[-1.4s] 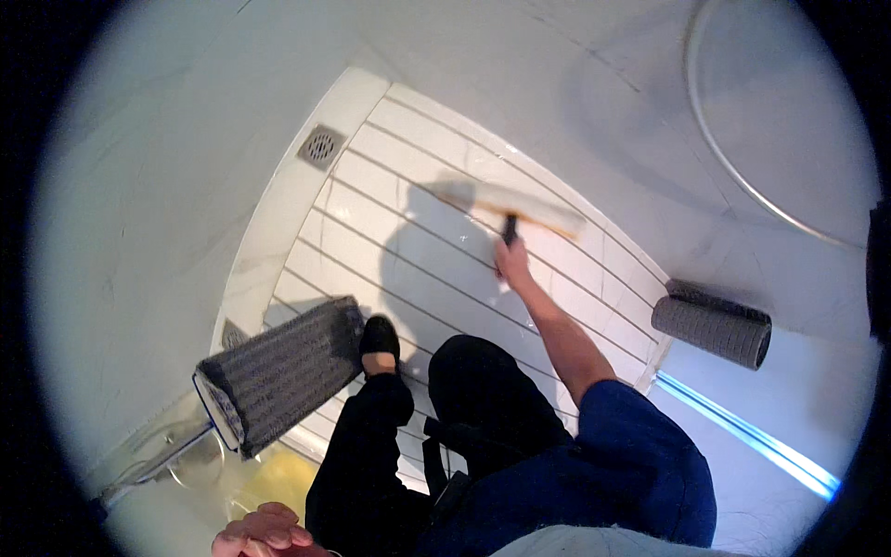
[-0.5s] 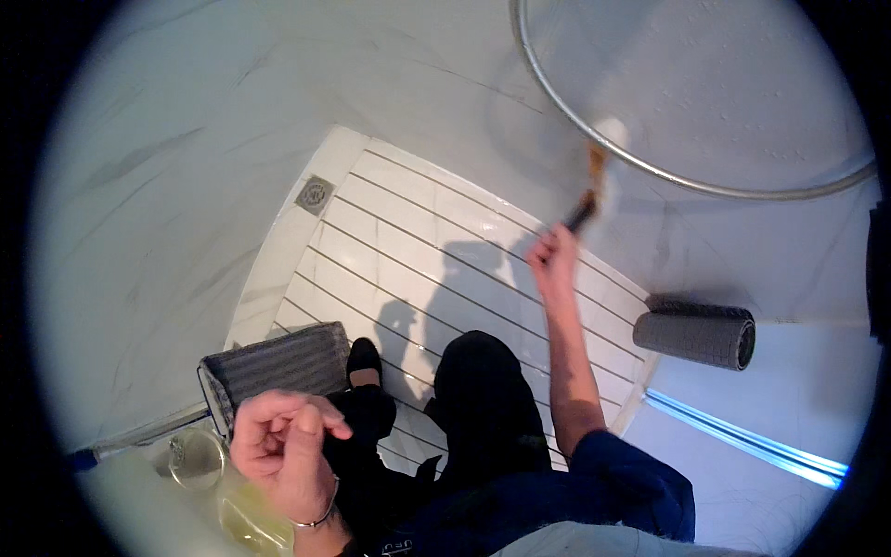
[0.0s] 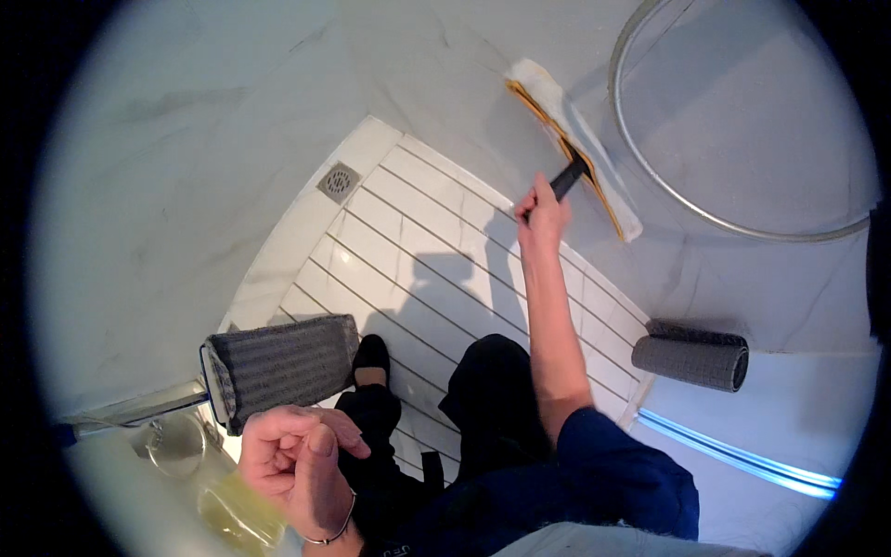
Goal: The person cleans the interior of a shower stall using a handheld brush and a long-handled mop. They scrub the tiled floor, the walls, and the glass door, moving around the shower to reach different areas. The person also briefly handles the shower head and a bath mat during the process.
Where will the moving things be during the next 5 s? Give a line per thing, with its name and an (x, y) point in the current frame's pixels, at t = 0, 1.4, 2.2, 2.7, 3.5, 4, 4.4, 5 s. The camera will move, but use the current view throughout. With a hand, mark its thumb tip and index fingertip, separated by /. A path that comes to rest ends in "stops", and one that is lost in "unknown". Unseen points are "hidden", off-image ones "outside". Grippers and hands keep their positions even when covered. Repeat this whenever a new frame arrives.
handheld squeegee brush with white pad and black handle: (578, 156) (635, 190) hidden (860, 204) hidden hidden (656, 60) (655, 345)
chrome shower head with hose: hidden hidden hidden hidden outside (360, 147) (312, 232) (118, 212)
left hand: (327, 431)/(310, 419) (390, 332)/(387, 317) unknown
right hand: (533, 172)/(536, 190) (606, 213)/(590, 232) (868, 222)/(853, 213) (842, 196)/(825, 183) unknown

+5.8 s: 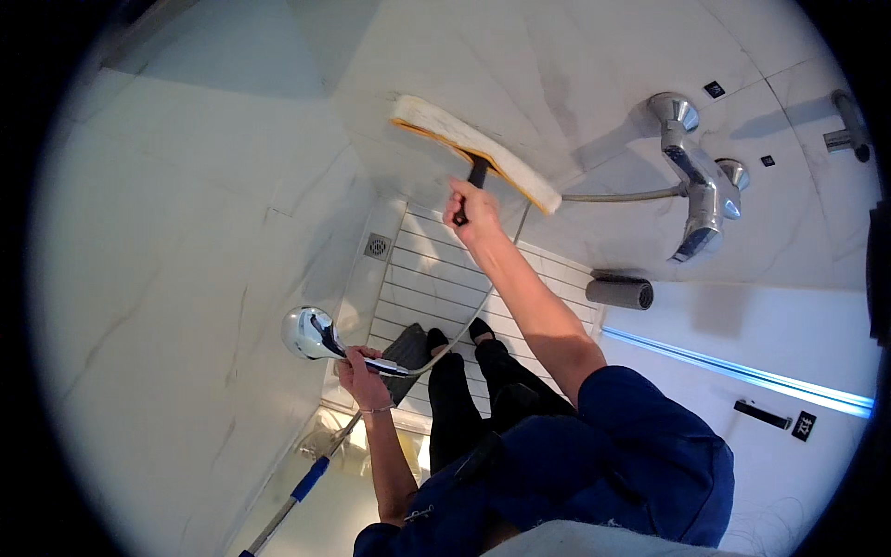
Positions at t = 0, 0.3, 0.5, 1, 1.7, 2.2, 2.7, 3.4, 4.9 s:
handheld squeegee brush with white pad and black handle: (480, 153) (565, 215) (499, 158) (515, 173) (531, 186) (532, 178) (674, 322) (762, 130) (438, 271)
chrome shower head with hose: (330, 344) (316, 357) (336, 357) (427, 400) (473, 455) (811, 335) (834, 228) (842, 249) outside
left hand: (349, 351)/(359, 353) (347, 355)/(357, 356) (352, 352)/(360, 350) (371, 352)/(379, 352) (382, 374)/(388, 369) (481, 279)/(483, 274) (647, 90)/(673, 111) (648, 90)/(624, 110) (418, 504)/(418, 500)
right hand: (464, 187)/(474, 201) (536, 229)/(544, 244) (481, 185)/(491, 199) (494, 189)/(503, 201) (513, 199)/(519, 214) (523, 203)/(533, 217) (671, 344)/(673, 354) (739, 174)/(728, 180) (436, 265)/(441, 281)

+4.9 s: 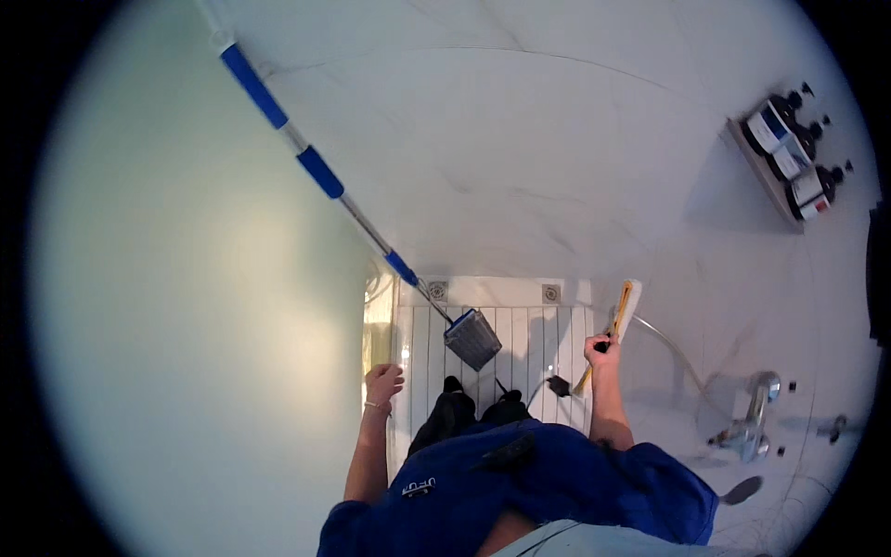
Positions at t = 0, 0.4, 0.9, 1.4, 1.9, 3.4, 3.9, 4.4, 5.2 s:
handheld squeegee brush with white pad and black handle: (614, 334) (628, 381) (619, 421) (592, 366) (545, 296) (485, 113) (349, 34) hidden hidden
long-handled flat mop with blue grips: (359, 219) (359, 219) (355, 241) (352, 233) (351, 266) (337, 392) (365, 426) (374, 435) (359, 439)
left hand: (398, 365)/(399, 365) (393, 295)/(392, 298) (395, 243)/(387, 242) (363, 215)/(352, 214) (373, 251)/(364, 252) (323, 366)/(323, 373) (335, 437)/(349, 443) (344, 459)/(355, 459) (337, 448)/(349, 452)
right hand: (616, 332)/(609, 338) (626, 379)/(616, 385) (621, 425)/(614, 433) (587, 363)/(579, 361) (554, 303)/(543, 303) (468, 143)/(474, 146) (336, 0)/(338, 6) unknown

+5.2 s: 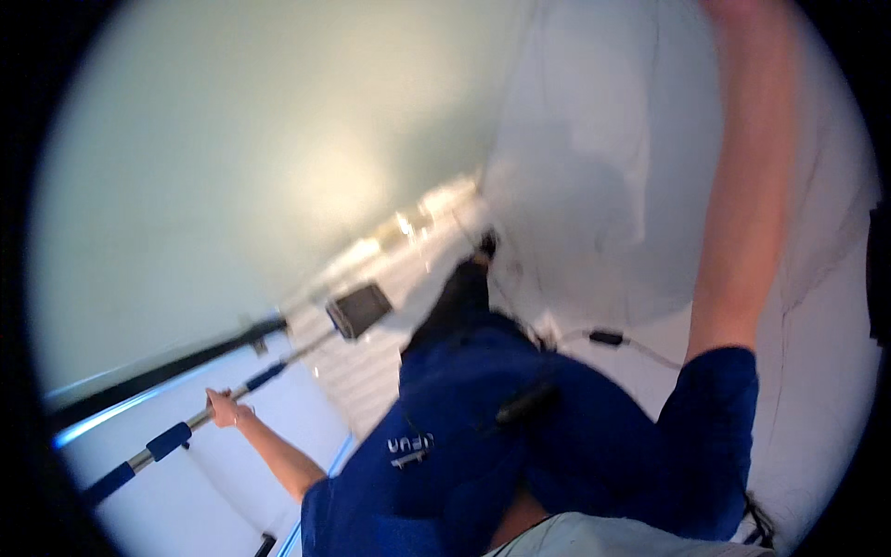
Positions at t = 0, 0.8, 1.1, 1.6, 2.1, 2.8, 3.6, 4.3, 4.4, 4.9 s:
long-handled flat mop with blue grips: (223, 402) (197, 389) (177, 337) (286, 175) (453, 96) (505, 75) (449, 73) (542, 43) (548, 50) (590, 88)
left hand: (209, 393)/(216, 397) (261, 352)/(265, 355) (292, 274)/(295, 278) (386, 128)/(386, 136) (492, 69)/(489, 73) (533, 59)/(527, 61) (537, 59)/(531, 62) (574, 11)/(565, 11) (578, 11)/(571, 12) (597, 17)/(597, 18)

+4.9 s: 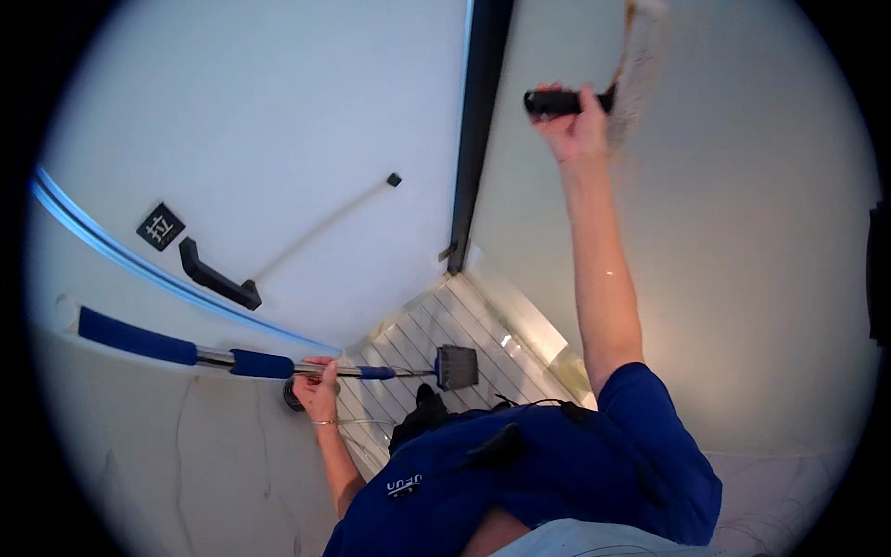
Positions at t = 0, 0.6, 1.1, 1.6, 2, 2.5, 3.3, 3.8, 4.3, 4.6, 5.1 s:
handheld squeegee brush with white pad and black handle: (626, 86) (641, 311) (577, 267) outside hidden outside (426, 177) (451, 204) (462, 212) stops
long-handled flat mop with blue grips: (303, 368) (277, 459) (247, 473) (283, 454) (231, 474) (374, 365) stops
left hand: (329, 366)/(315, 360) (280, 446)/(273, 449) (263, 451)/(253, 455) (286, 436)/(269, 443) (280, 418)/(269, 434) (290, 386)/(284, 399) (357, 383)/(355, 389) (455, 391)/(445, 396) (489, 338)/(484, 339) (497, 324)/(494, 324) (498, 327)/(495, 327)
right hand: (586, 95)/(568, 96) (622, 324)/(624, 336) (560, 270)/(564, 280) outside unknown

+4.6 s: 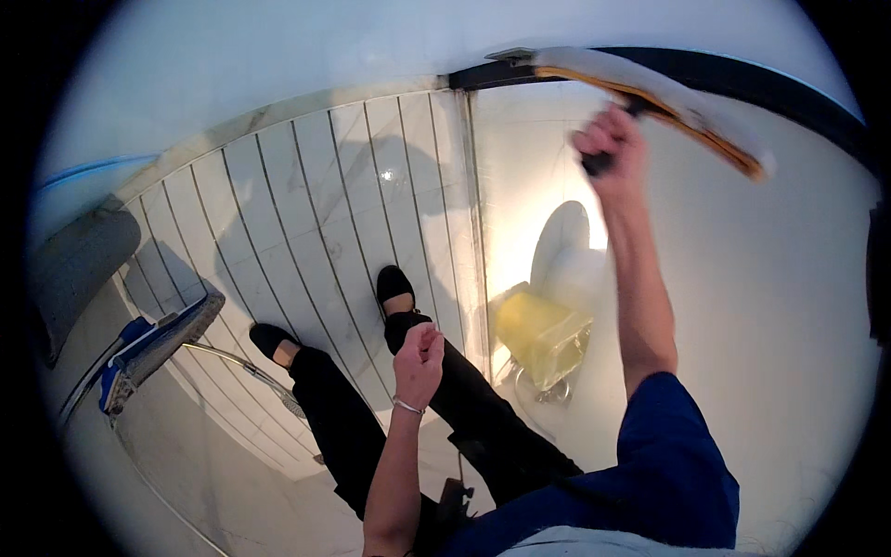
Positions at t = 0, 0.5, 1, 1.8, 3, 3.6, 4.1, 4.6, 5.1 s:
handheld squeegee brush with white pad and black handle: (649, 100) (660, 115) (655, 120) (553, 102) (528, 101) (526, 96) (229, 132) (454, 80) (385, 129)
left hand: (436, 340)/(429, 330) (429, 339)/(423, 331) (436, 336)/(429, 326) (431, 338)/(422, 327) (433, 337)/(425, 327) (423, 347)/(415, 335) (410, 371)/(405, 355) (420, 367)/(411, 351) (427, 355)/(419, 341)
right hand: (623, 114)/(629, 131) (615, 125)/(624, 133) (614, 132)/(622, 138) (491, 122)/(503, 126) (472, 128)/(482, 129) (492, 98)/(497, 107) (218, 187)/(226, 183) (432, 121)/(438, 123) (398, 137)/(403, 133)

